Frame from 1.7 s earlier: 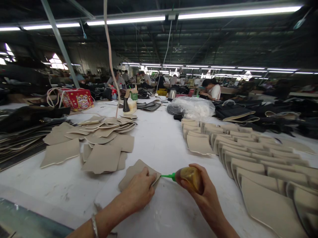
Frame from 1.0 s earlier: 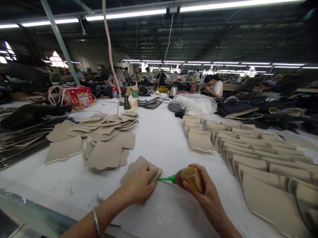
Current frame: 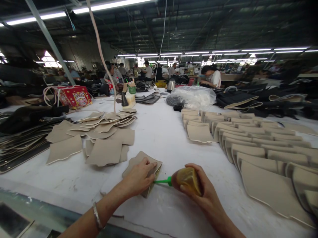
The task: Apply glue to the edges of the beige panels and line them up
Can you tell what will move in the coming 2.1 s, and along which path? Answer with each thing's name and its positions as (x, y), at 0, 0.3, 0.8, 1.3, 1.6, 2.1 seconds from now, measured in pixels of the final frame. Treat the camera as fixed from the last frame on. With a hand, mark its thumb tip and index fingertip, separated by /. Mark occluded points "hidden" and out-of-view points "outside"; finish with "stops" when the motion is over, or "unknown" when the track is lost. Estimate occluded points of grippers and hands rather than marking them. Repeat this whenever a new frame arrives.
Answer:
glue bottle with green nozzle: (184, 180) (185, 183) (183, 190) (184, 183) (184, 183) (188, 176)
right hand: (182, 185)/(187, 169) (182, 188)/(187, 171) (182, 193)/(185, 173) (180, 189)/(184, 172) (181, 186)/(185, 170) (184, 182)/(188, 166)

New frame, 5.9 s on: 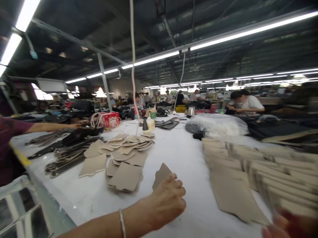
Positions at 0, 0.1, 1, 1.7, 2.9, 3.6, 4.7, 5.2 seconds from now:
glue bottle with green nozzle: hidden outside (296, 234) (286, 232) (208, 220) (209, 221) (213, 235) outside
beige panel: (163, 178) (179, 197) (186, 211) (181, 215) (155, 212) (155, 211) (155, 212) (155, 214)
left hand: (179, 204)/(178, 211) (189, 228)/(202, 228) (184, 233)/(181, 219) outside/(184, 233) (170, 213)/(182, 210) (171, 214)/(179, 212) (169, 214)/(179, 209) (169, 213)/(178, 206)

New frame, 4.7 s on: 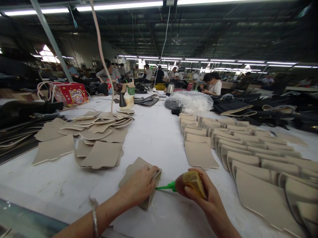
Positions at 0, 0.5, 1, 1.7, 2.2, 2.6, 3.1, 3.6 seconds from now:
glue bottle with green nozzle: (189, 184) (189, 192) (188, 194) (189, 188) (189, 183) (191, 181) (189, 185) (188, 193)
right hand: (188, 185)/(191, 172) (187, 193)/(190, 178) (187, 195)/(190, 180) (186, 189)/(189, 173) (185, 186)/(192, 170) (186, 185)/(194, 170) (187, 185)/(191, 173) (186, 194)/(189, 181)

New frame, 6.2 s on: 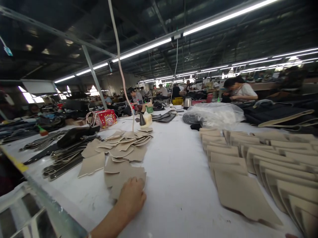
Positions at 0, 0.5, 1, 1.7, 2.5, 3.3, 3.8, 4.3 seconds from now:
glue bottle with green nozzle: hidden hidden outside outside (222, 221) (198, 207) (200, 212) (203, 212)
beige panel: (128, 181) (151, 218) (151, 203) (147, 202) (150, 204) (146, 202) stops
left hand: (141, 192)/(142, 188) outside/(169, 214) (162, 214)/(162, 204) (156, 217)/(160, 206) (158, 207)/(165, 211) (160, 210)/(170, 207) (161, 210)/(172, 204) (161, 209)/(174, 201)

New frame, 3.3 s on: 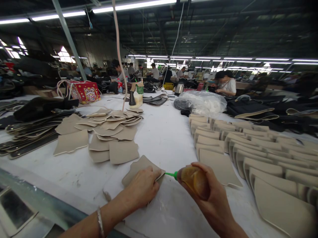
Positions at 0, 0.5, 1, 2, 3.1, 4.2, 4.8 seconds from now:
glue bottle with green nozzle: (192, 179) (193, 183) (195, 183) (190, 200) (194, 194) (197, 183) (192, 191)
left hand: (154, 183)/(162, 179) (154, 183)/(164, 177) (155, 181)/(166, 175) (155, 181)/(164, 173) stops
right hand: (185, 184)/(192, 166) (188, 185)/(194, 168) (191, 184)/(197, 169) (190, 197)/(193, 180) (189, 198)/(195, 180) (190, 187)/(197, 171) (190, 191)/(195, 177)

